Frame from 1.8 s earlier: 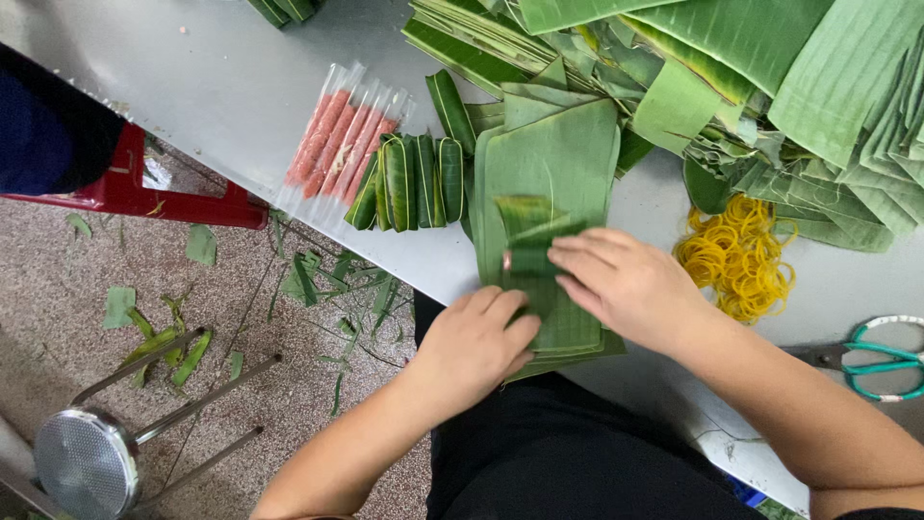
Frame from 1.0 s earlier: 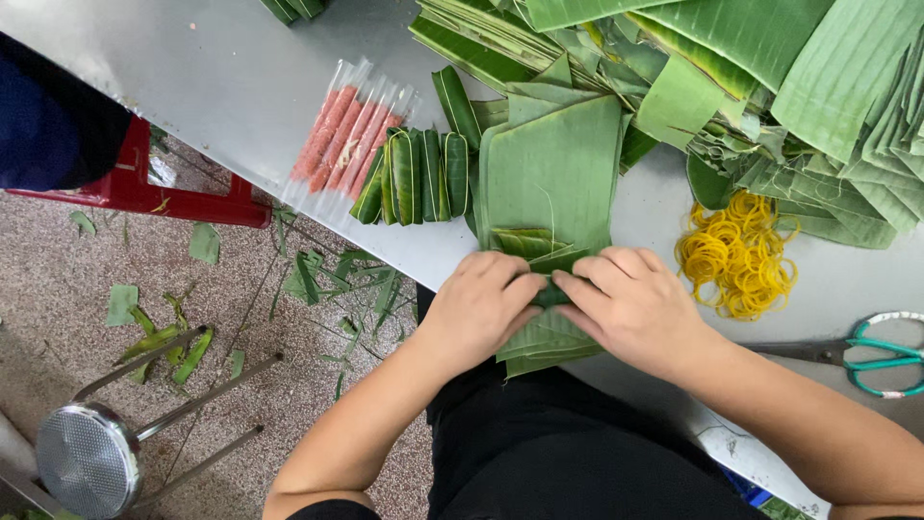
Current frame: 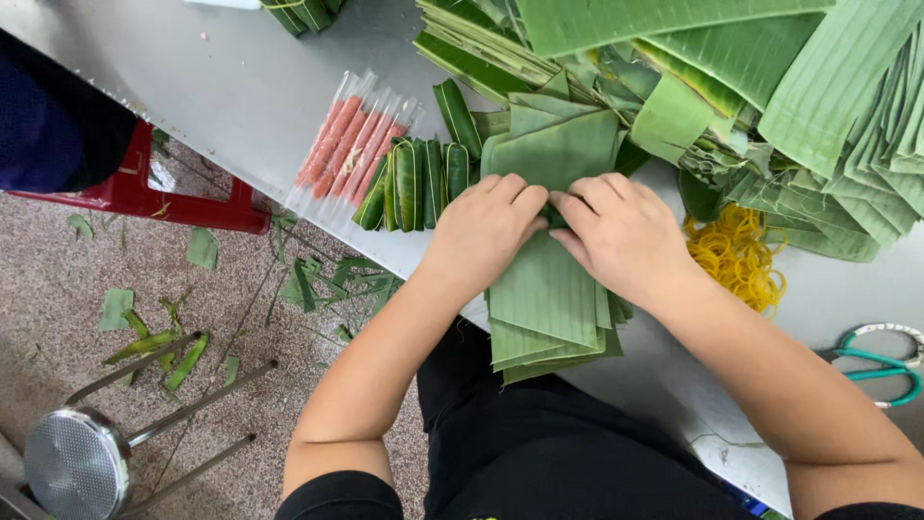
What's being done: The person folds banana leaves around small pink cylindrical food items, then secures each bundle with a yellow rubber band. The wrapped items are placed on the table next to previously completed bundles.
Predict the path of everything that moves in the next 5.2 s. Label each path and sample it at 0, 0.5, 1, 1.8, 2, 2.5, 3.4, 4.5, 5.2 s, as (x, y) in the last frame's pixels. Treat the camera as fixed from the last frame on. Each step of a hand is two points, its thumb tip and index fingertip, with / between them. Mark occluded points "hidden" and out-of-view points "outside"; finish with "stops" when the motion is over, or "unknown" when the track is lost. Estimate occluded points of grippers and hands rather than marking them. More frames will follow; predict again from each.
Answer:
banana leaf roll: (550, 212) (545, 162) (574, 281) (584, 319) (578, 309) (591, 329) (614, 365) (602, 344) (546, 289)
yellow rubber band: hidden hidden hidden hidden hidden hidden hidden (639, 273) (531, 295)
left hand: (538, 228)/(534, 202) (525, 184)/(530, 134) (576, 297)/(579, 244) (572, 381)/(565, 252) (584, 359)/(564, 265) (568, 329)/(619, 325) (615, 402)/(613, 296) (601, 417)/(599, 277) (542, 354)/(536, 228)
right hand: (561, 236)/(559, 199) (554, 191)/(558, 144) (595, 250)/(556, 222) (593, 383)/(589, 288) (589, 362)/(575, 290) (584, 347)/(589, 320) (620, 315)/(609, 310) (662, 281)/(666, 266) (582, 363)/(576, 354)

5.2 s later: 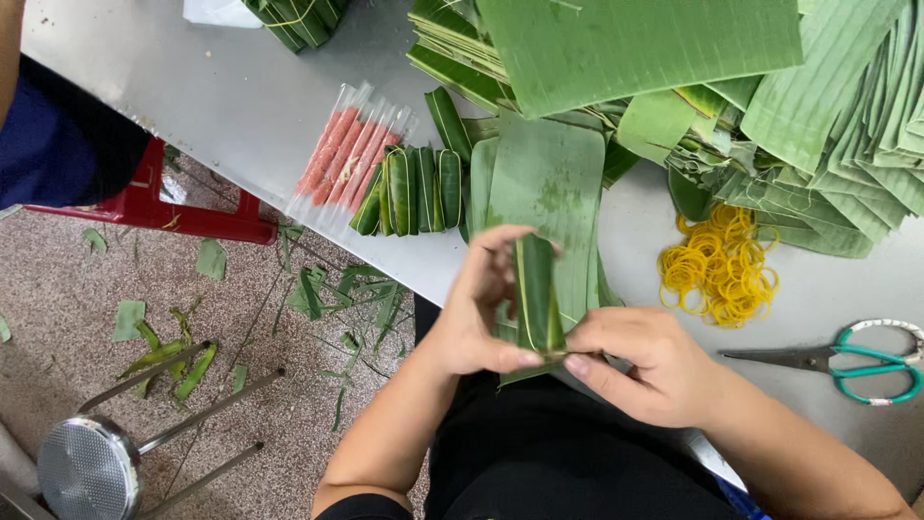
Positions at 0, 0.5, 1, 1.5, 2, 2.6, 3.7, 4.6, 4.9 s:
banana leaf roll: (539, 295) (522, 296) (557, 298) (534, 375) hidden hidden (401, 257) stops
green banana leaf wrapper: (635, 49) (635, 49) (635, 49) (635, 49) (634, 52) (529, 217) (538, 236) (606, 256) (770, 181)
yellow rubber band: (523, 300) (515, 306) (569, 300) (544, 383) hidden hidden hidden hidden hidden
left hand: (533, 360)/(527, 234) (562, 341)/(485, 244) (584, 337)/(533, 238) (517, 432)/(550, 301) (412, 228)/(435, 164) (454, 224)/(468, 202) (518, 282)/(527, 254) (573, 356)/(575, 352) (511, 367)/(492, 366)
right hand: (575, 368)/(569, 359) (681, 320)/(591, 290) (573, 356)/(554, 305) (585, 322)/(550, 322) (605, 108)/(601, 138) (635, 227)/(612, 212) (616, 286)/(601, 264) (606, 244)/(599, 212) (852, 135)/(815, 123)

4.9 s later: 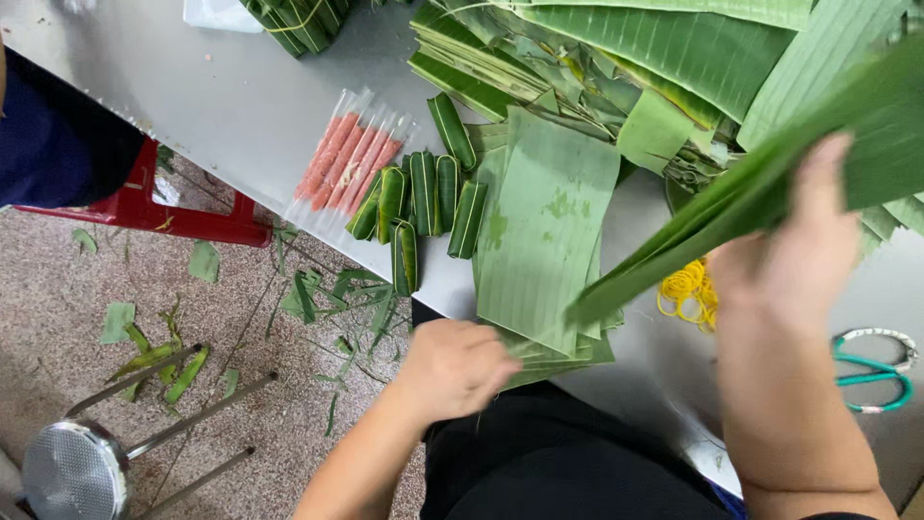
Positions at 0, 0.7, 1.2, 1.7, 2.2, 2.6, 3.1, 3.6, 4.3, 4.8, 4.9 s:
green banana leaf wrapper: (765, 188) (637, 251) (556, 369) (567, 297) (620, 171) (543, 230) (534, 261) (530, 267) (538, 271) (534, 262) (534, 262)
pink sausage in plastic sleeve: (318, 155) (318, 155) (318, 155) (318, 155) (318, 155) (318, 155) (331, 132) (336, 128) (534, 309) (541, 302) (547, 305)
left hand: (509, 369)/(490, 368) (550, 315)/(572, 299) (571, 355)/(569, 343) (522, 363)/(555, 355) (466, 328)/(457, 297) (503, 349)/(515, 333) (337, 158)/(322, 140) (339, 169)/(302, 130) (493, 313)/(485, 327) (528, 343)/(530, 301) (535, 322)/(538, 291)
right hand: (842, 146)/(807, 134) (625, 265)/(595, 236) (569, 337)/(579, 306) (641, 256)/(635, 239) (654, 217)/(658, 200) (569, 307)/(541, 287) (535, 326)/(506, 305) (519, 347)/(513, 298) (578, 309)/(591, 325) (570, 343)/(559, 303) (567, 328)/(556, 293)

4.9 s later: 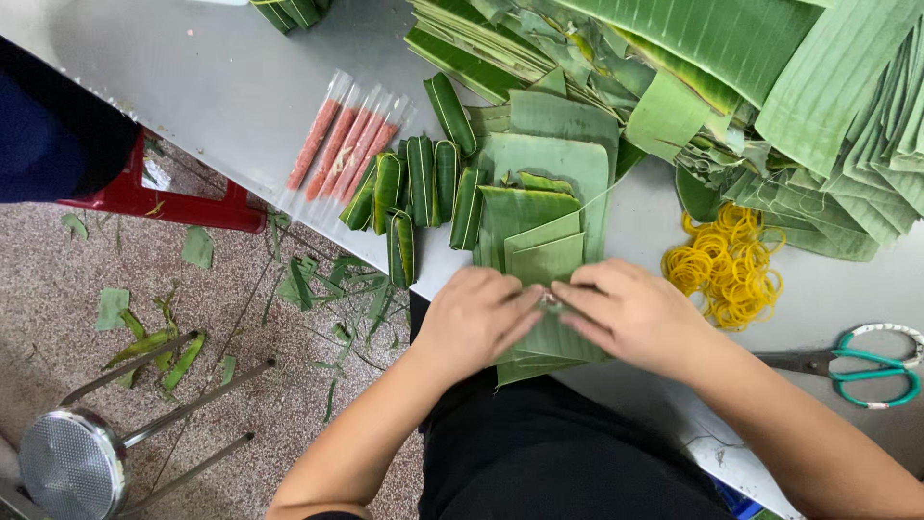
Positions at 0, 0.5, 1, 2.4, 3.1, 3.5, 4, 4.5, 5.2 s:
green banana leaf wrapper: (534, 253) (532, 246) (533, 255) (554, 272) (552, 228) (547, 178) (566, 283) (579, 328) (585, 317)
left hand: (535, 315)/(539, 282) (533, 290)/(528, 262) (541, 358)/(548, 344) (543, 290)/(551, 266) (538, 253)/(539, 221) (541, 210)/(537, 150) (563, 304)/(573, 253) (573, 322)/(590, 279) (592, 365)/(581, 278)
right hand: (568, 321)/(557, 284) (564, 284)/(562, 257) (572, 282)/(557, 251) (567, 309)/(561, 277) (567, 250)/(564, 213) (561, 212)/(563, 165) (593, 285)/(578, 225) (578, 381)/(585, 290) (589, 369)/(580, 297)

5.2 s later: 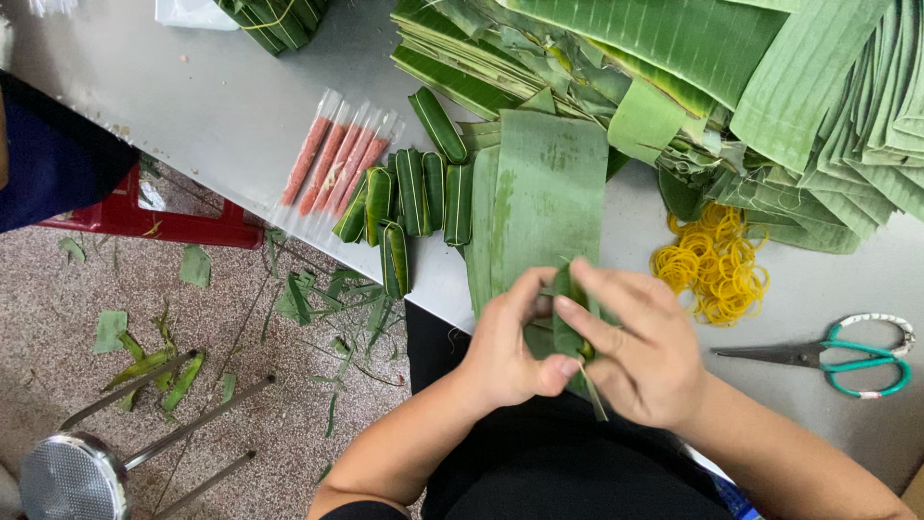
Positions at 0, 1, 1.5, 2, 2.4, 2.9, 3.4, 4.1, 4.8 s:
green banana leaf wrapper: (572, 318) (580, 315) (597, 345) (587, 353) (588, 357) (582, 382) (560, 322) (572, 333) (546, 372)
yellow rubber band: hidden hidden hidden hidden (735, 228) (621, 308) (543, 322) (600, 342) (561, 371)
left hand: (580, 364)/(568, 279) (588, 386)/(569, 265) (576, 377)/(599, 305) (591, 406)/(572, 290) (593, 416)/(576, 290) (579, 453)/(582, 301) (542, 370)/(582, 270) (593, 385)/(546, 277) (533, 426)/(565, 298)
right hand: (577, 369)/(564, 298) (608, 371)/(603, 297) (614, 329)/(599, 315) (693, 246)/(706, 242) (735, 230)/(740, 233) (615, 334)/(605, 332) (577, 395)/(572, 376) (610, 379)/(558, 349) (614, 315)/(596, 327)

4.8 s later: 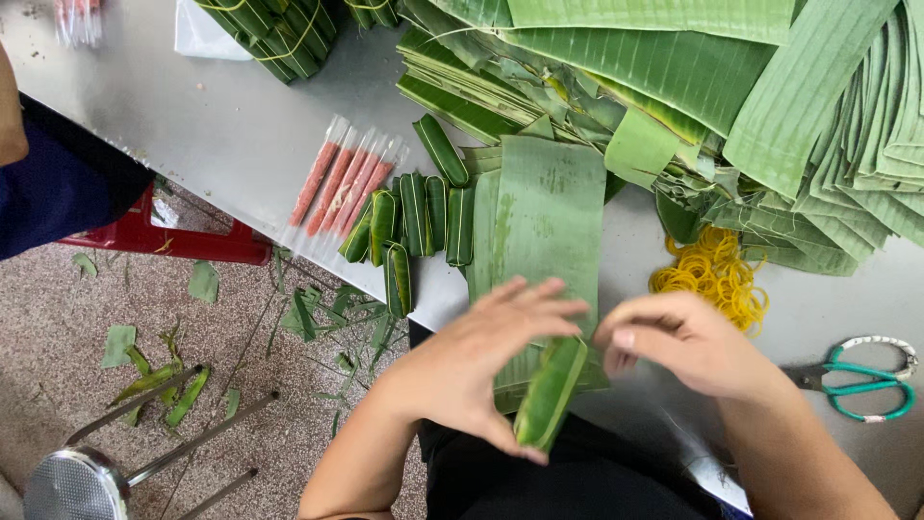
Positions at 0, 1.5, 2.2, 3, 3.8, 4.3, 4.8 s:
long pale banana leaf strip: (797, 92) (407, 188) (354, 204) (266, 231) (550, 108) (300, 97) (500, 347)
wide pale banana leaf sheet: (653, 17) (653, 17) (542, 145) (707, 138) (556, 254) (377, 243) (557, 364)
left hand: (535, 447)/(567, 320) (465, 266)/(475, 212) (443, 189)/(500, 180) (308, 227)/(309, 223) (529, 294)/(530, 265) (421, 265)/(443, 243) (492, 275)/(546, 278)
right hand: (617, 337)/(599, 348) (564, 204)/(567, 186) (580, 301)/(582, 278) (782, 254)/(763, 223) (600, 332)/(599, 296) (771, 39)/outside (555, 393)/(524, 348)

